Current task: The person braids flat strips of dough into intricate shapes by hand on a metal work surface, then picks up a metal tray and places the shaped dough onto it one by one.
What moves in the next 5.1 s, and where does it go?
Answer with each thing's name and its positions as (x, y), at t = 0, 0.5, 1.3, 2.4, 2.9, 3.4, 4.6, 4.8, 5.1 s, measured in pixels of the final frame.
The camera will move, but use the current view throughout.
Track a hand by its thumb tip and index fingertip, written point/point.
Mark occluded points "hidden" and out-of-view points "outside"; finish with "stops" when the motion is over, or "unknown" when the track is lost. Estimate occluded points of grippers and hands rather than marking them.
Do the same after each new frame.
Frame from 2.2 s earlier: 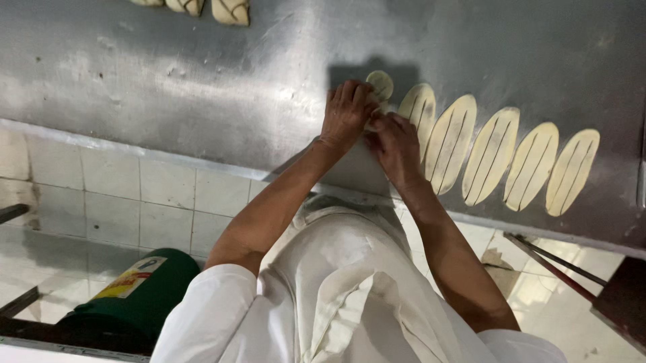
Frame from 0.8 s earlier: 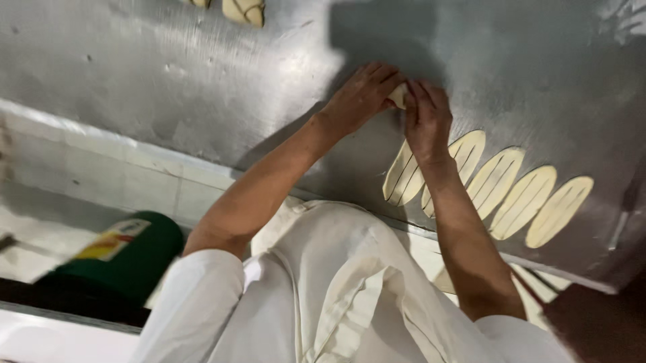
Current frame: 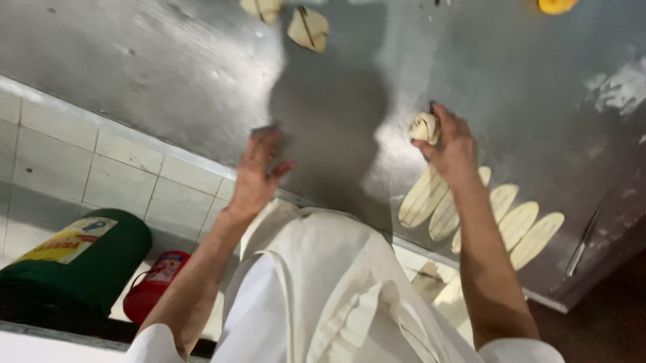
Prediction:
slit dough piece for braiding: (424, 127) (362, 65) (340, 10) stops
slit dough piece for braiding: (422, 197) (422, 197) (371, 142) (385, 128) (403, 136) (426, 142) (438, 137) (429, 136) (427, 130)
left hand: (295, 163)/(281, 133) (292, 156)/(281, 134) (346, 159)/(343, 157) (331, 133)/(333, 114) (407, 150)/(408, 129) (414, 161)/(410, 149) (416, 170)/(424, 163) (365, 152)/(366, 139) (367, 113)/(368, 94)
right hand: (418, 146)/(439, 107) (356, 77)/(371, 47) (386, 162)/(387, 153) (394, 139)/(393, 144) (424, 151)/(421, 162) (423, 180)/(422, 183) (468, 175)/(463, 174) (405, 178)/(397, 176) (456, 169)/(468, 162)

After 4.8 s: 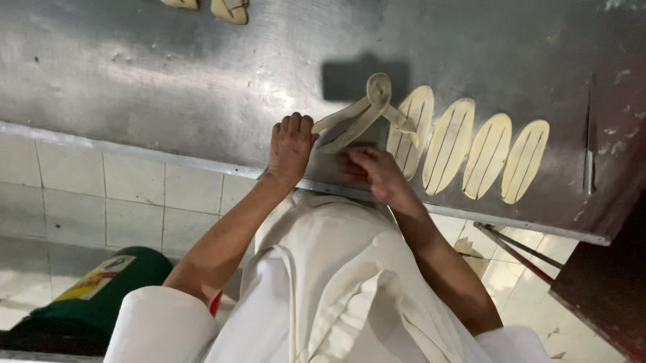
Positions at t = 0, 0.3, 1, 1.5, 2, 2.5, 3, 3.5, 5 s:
slit dough piece for braiding: (374, 106) (372, 100) (368, 98) (368, 94) (375, 98) (374, 103) (360, 100) (370, 88) (374, 84)
left hand: (313, 138)/(309, 125) (298, 100)/(291, 81) (307, 109)/(307, 95) (334, 117)/(331, 112) (376, 131)/(378, 99) (322, 116)/(317, 108) (372, 143)/(369, 115) (342, 123)/(336, 108) (366, 95)/(360, 88)
right hand: (356, 154)/(350, 153) (407, 131)/(415, 121) (378, 114)/(361, 94) (409, 118)/(418, 115) (435, 112)/(445, 103) (381, 126)/(383, 114) (382, 135)/(392, 127) (370, 122)/(379, 112) (368, 125)/(373, 105)

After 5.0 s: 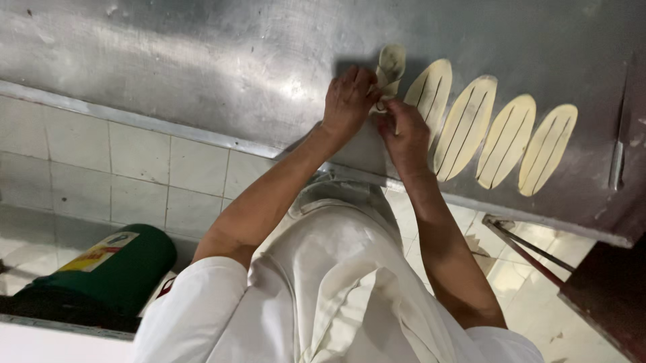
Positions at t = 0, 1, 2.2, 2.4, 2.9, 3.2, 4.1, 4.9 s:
slit dough piece for braiding: (388, 79) (364, 86) (375, 75) (379, 89) (284, 35) (258, 10) stops
slit dough piece for braiding: (428, 103) (428, 103) (428, 103) (428, 103) (428, 103) (428, 103) (348, 118) (381, 140)
left hand: (379, 89)/(373, 81) (364, 97)/(361, 73) (251, 139)/(225, 108) (257, 151)/(234, 121) (245, 149)/(226, 125) (321, 162)/(317, 152) (342, 155)/(332, 147) (370, 125)/(379, 99)
right hand: (379, 121)/(386, 100) (357, 108)/(368, 80) (386, 64)/(396, 40) (362, 99)/(373, 53) (278, 62)/outside (355, 118)/(365, 87) (358, 106)/(361, 113) (392, 141)/(401, 147)

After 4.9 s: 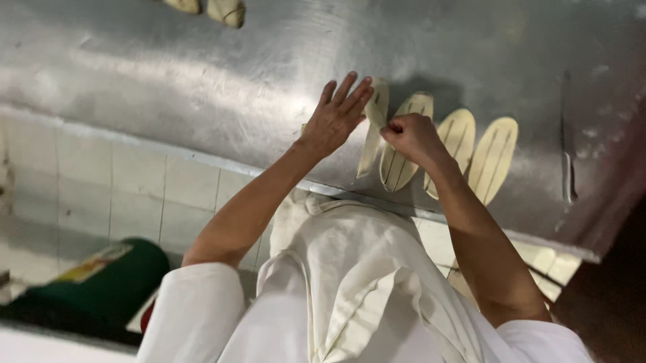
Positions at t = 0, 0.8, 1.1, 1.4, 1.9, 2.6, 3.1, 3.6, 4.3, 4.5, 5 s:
slit dough piece for braiding: (373, 121) (423, 117) (406, 104) (411, 101) (415, 107) (404, 96) (414, 95) (415, 93) (411, 101) (397, 98) (389, 75)
left hand: (361, 117)/(368, 90) (397, 131)/(390, 118) (407, 133)/(404, 120) (373, 131)/(376, 116) (339, 96)/(341, 83) (342, 117)/(343, 105) (336, 93)/(333, 87) (416, 139)/(423, 114) (347, 121)/(342, 116) (364, 122)/(363, 118) (370, 116)/(368, 90)
right hand: (383, 132)/(391, 138) (411, 150)/(414, 152) (444, 118)/(446, 113) (401, 134)/(398, 130) (436, 134)/(441, 126) (400, 116)/(387, 95) (428, 122)/(437, 121) (441, 110)/(448, 103) (409, 128)/(408, 108) (409, 127)/(413, 110) (412, 105)/(418, 100)

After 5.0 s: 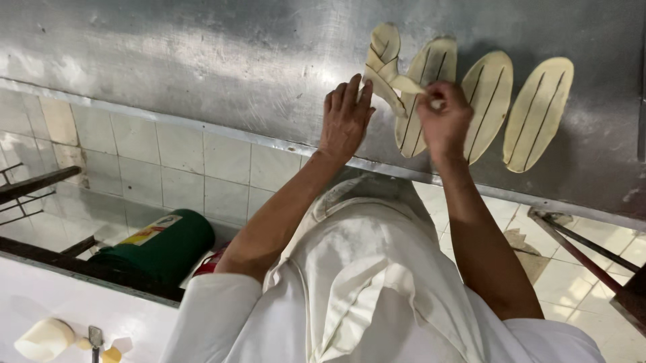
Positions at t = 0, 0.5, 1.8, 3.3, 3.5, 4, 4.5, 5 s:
slit dough piece for braiding: (384, 69) (385, 66) (379, 67) (361, 71) (354, 65) (372, 78) (286, 51) (229, 31)
left hand: (372, 109)/(368, 81) (372, 94)/(379, 88) (382, 89)/(369, 67) (369, 88)/(373, 53) (370, 89)/(364, 39) (265, 147)/(243, 121) (261, 148)/(249, 132) (322, 162)/(314, 153)
right hand: (422, 94)/(429, 89) (395, 107)/(403, 94) (387, 110)/(391, 93) (385, 71)/(383, 64) (414, 20)/(415, 26) (397, 76)/(396, 43) (306, 62)/(311, 35) (357, 109)/(365, 77)

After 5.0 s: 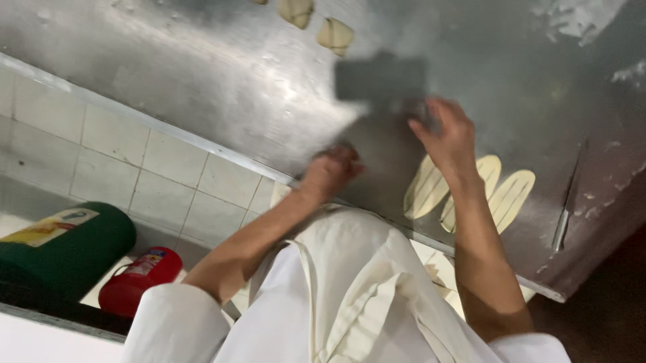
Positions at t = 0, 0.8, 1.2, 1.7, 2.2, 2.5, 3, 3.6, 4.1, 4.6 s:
slit dough piece for braiding: (427, 187) (405, 126) (413, 114) (425, 135) (461, 147) (463, 149) (444, 136) (452, 130) stops
left hand: (362, 164)/(356, 154) (381, 158)/(377, 155) (379, 142)/(371, 137) (408, 126)/(423, 99) (436, 155)/(431, 151) (432, 161)/(427, 154) (420, 159)/(427, 149) (376, 106)/(382, 91) (397, 138)/(399, 129) (376, 105)/(373, 97)
right hand: (413, 123)/(429, 97) (397, 131)/(392, 131) (434, 68)/(427, 70) (431, 144)/(433, 146) (453, 169)/(444, 170) (441, 176)/(443, 180) (456, 158)/(453, 152) (466, 158)/(472, 149) (443, 153)/(437, 131) (475, 154)/(490, 148)

